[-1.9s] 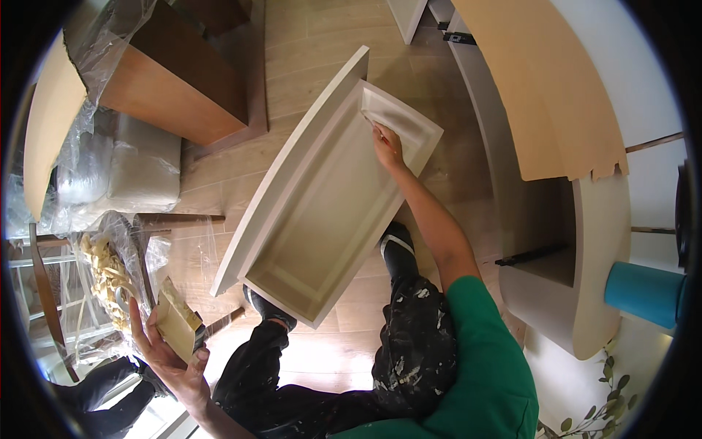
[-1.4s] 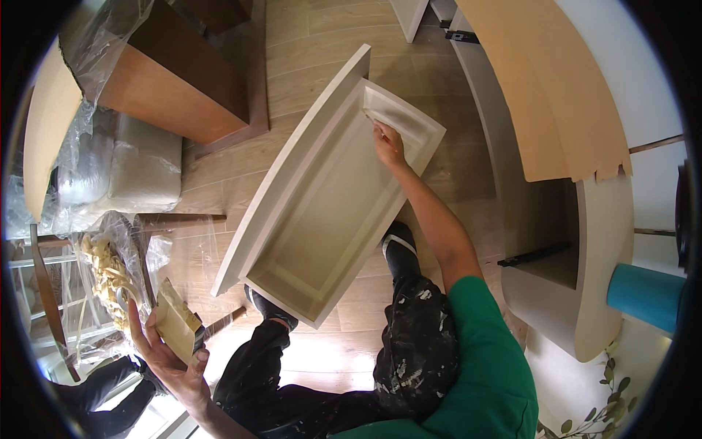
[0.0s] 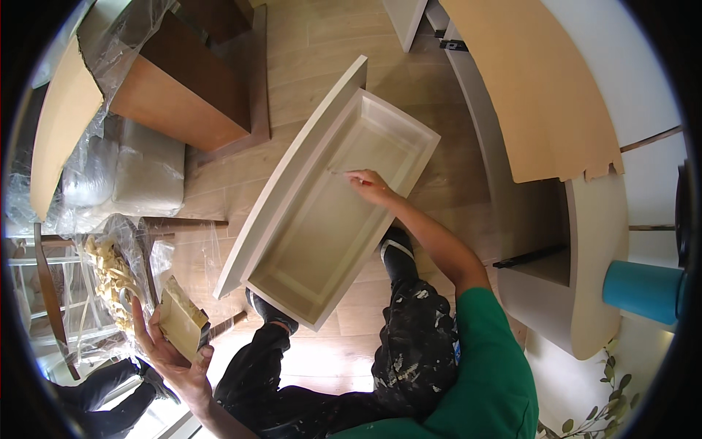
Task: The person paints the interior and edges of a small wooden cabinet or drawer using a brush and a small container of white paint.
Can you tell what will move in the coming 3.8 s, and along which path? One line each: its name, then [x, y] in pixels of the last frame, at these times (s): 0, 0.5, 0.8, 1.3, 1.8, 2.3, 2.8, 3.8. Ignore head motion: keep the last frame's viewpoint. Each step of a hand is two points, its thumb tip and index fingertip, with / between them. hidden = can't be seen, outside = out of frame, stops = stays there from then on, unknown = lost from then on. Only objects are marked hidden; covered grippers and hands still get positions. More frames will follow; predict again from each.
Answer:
small clear plastic paint container: [182, 318] [180, 318] [181, 321] [180, 316] [187, 322] [250, 346] [281, 376] [255, 376]
thin red-handled paintbrush: [349, 175] [377, 134] [371, 135] [374, 133] [381, 142] [442, 329] [420, 428] outside
left hand: [210, 346]/[133, 296] [211, 347]/[133, 297] [211, 346]/[134, 298] [209, 343]/[133, 296] [216, 345]/[140, 294] [282, 366]/[185, 301] [311, 392]/[209, 328] [288, 395]/[180, 326]
right hand: [351, 178]/[347, 174] [373, 139]/[372, 133] [369, 141]/[369, 137] [369, 137]/[368, 134] [379, 142]/[378, 140] [473, 332]/[449, 320] [374, 419]/[351, 406] outside

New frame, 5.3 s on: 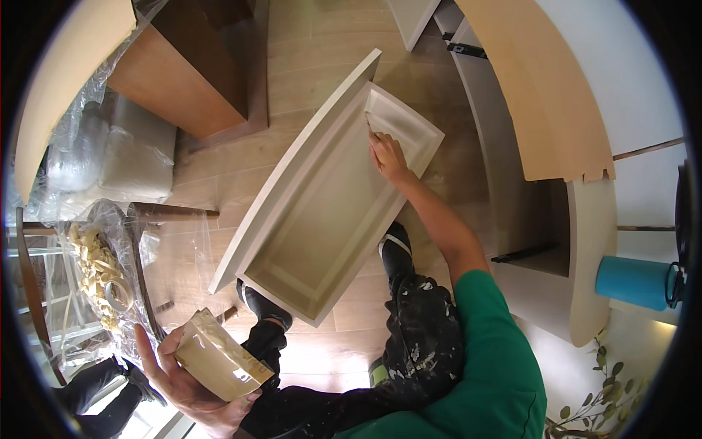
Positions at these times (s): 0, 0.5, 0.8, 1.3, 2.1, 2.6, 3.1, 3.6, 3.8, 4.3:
thin red-handled paintbrush: [371, 130] [376, 131] [393, 143] [369, 125] [371, 127] [368, 126] [398, 152] [377, 129] [389, 141] [375, 127]
left hand: [255, 392]/[134, 323] [249, 391]/[132, 325] [251, 395]/[131, 326] [254, 387]/[126, 323] [249, 388]/[130, 323] [248, 382]/[128, 318] [247, 389]/[124, 324] [250, 381]/[125, 320] [248, 382]/[126, 321] [268, 386]/[133, 325]
right hand: [374, 145]/[371, 134] [375, 149]/[375, 141] [384, 160]/[387, 153] [368, 148]/[368, 140] [371, 145]/[369, 138] [367, 148]/[365, 139] [386, 164]/[393, 158] [368, 154]/[372, 145] [382, 163]/[386, 156] [368, 153]/[370, 145]

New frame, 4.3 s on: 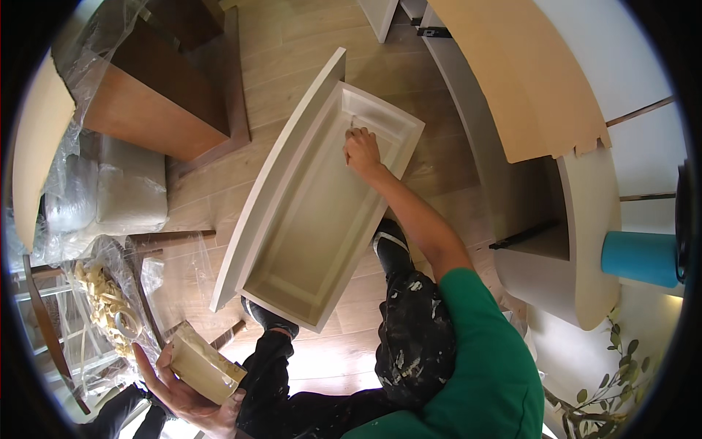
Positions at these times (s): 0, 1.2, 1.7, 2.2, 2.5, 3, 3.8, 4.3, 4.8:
small clear plastic paint container: [205, 364] [283, 387] [263, 403] [239, 393] [196, 387] [187, 384] [181, 380] stops
thin red-handled paintbrush: [352, 127] outside outside outside [482, 193] [371, 122] [378, 126] [383, 131] [380, 133]
left hand: [238, 391]/[133, 343] [315, 398]/[206, 344] [297, 413]/[182, 360] [273, 406]/[166, 352] [230, 398]/[141, 365] [208, 401]/[149, 379] [211, 376]/[140, 368] [210, 369]/[139, 359] [210, 363]/[138, 354]
right hand: [348, 154]/[350, 145] [373, 436]/[365, 413] outside outside [429, 216]/[413, 185] [374, 133]/[376, 129] [383, 133]/[385, 129] stops

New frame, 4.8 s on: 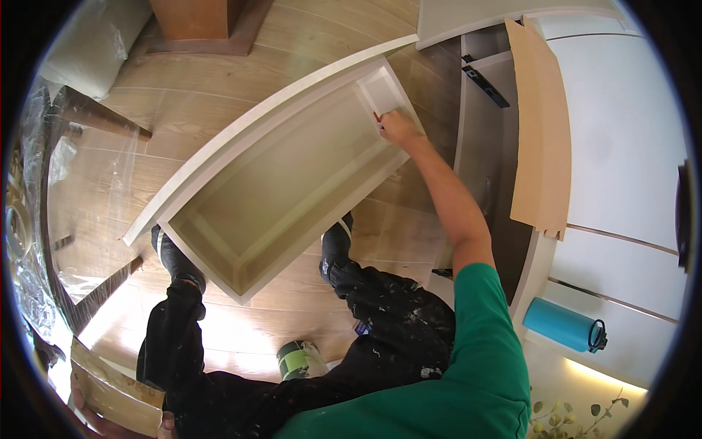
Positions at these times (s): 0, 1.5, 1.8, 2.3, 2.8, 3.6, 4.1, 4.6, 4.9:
small clear plastic paint container: [115, 395] [154, 392] [249, 406] [270, 422] [264, 426] [147, 415] [103, 406] [102, 410] [105, 412]
thin red-handled paintbrush: [380, 123] [459, 147] [535, 392] [472, 420] [519, 399] [437, 111] [390, 119] [386, 124] [371, 126]
right hand: [383, 128]/[384, 127] [447, 142]/[438, 140] [552, 394]/[527, 381] outside/[407, 415] [501, 408]/[495, 397] [415, 128]/[416, 127] [387, 126]/[390, 125] [385, 131]/[388, 130] [371, 138]/[373, 136]

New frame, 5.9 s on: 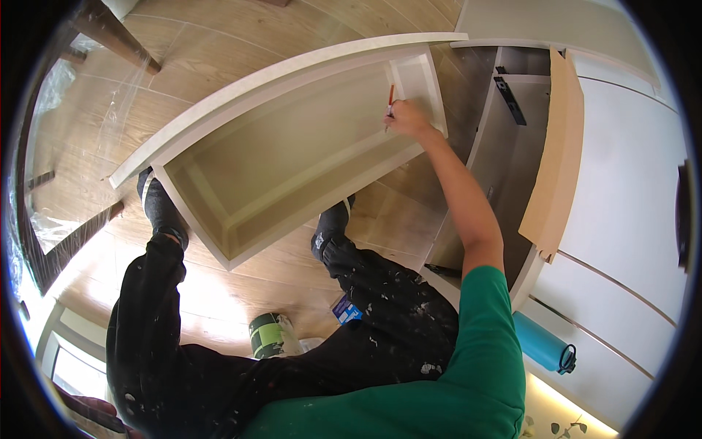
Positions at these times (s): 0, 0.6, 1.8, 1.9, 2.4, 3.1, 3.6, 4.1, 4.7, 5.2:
small clear plastic paint container: [93, 420] hidden [137, 379] [164, 389] [248, 404] [247, 411] [215, 416] [133, 419] [109, 410] [110, 407]
thin red-handled paintbrush: [389, 109] [386, 107] [524, 154] [573, 275] [485, 403] [541, 376] [567, 344] [430, 140] [349, 134] [350, 132]
right hand: [385, 120]/[388, 119] [381, 120]/[382, 119] [531, 157]/[509, 136] [593, 280]/[575, 249] [426, 429]/[401, 406] [502, 399]/[495, 385] [550, 361]/[546, 339] [409, 142]/[403, 137] [330, 150]/[332, 148] [335, 148]/[336, 146]

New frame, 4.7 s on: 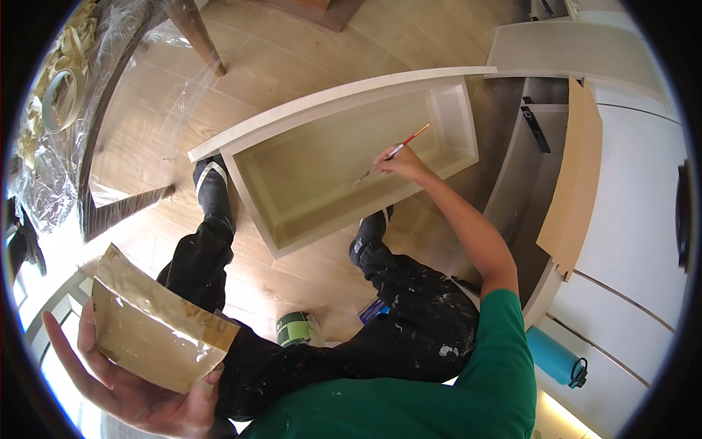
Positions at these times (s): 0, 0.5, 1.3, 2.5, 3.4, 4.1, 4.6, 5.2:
small clear plastic paint container: [157, 326] [156, 326] [157, 325] [152, 332] [202, 325] [294, 347] [302, 342] [278, 344]
thin red-handled paintbrush: [393, 153] [393, 151] [372, 159] [423, 137] [467, 152] [501, 350] [531, 351] [564, 341]
left hand: [206, 363]/[52, 312] [200, 358]/[52, 312] [201, 357]/[52, 313] [192, 361]/[56, 317] [257, 351]/[91, 276] [310, 348]/[171, 294] [315, 346]/[178, 283] [300, 352]/[148, 283]
right hand: [376, 165]/[377, 164] [379, 164]/[380, 163] [360, 174]/[362, 172] [417, 149]/[417, 147] [440, 159]/[439, 150] [429, 354]/[431, 341] [484, 359]/[488, 344] [535, 350]/[535, 329]

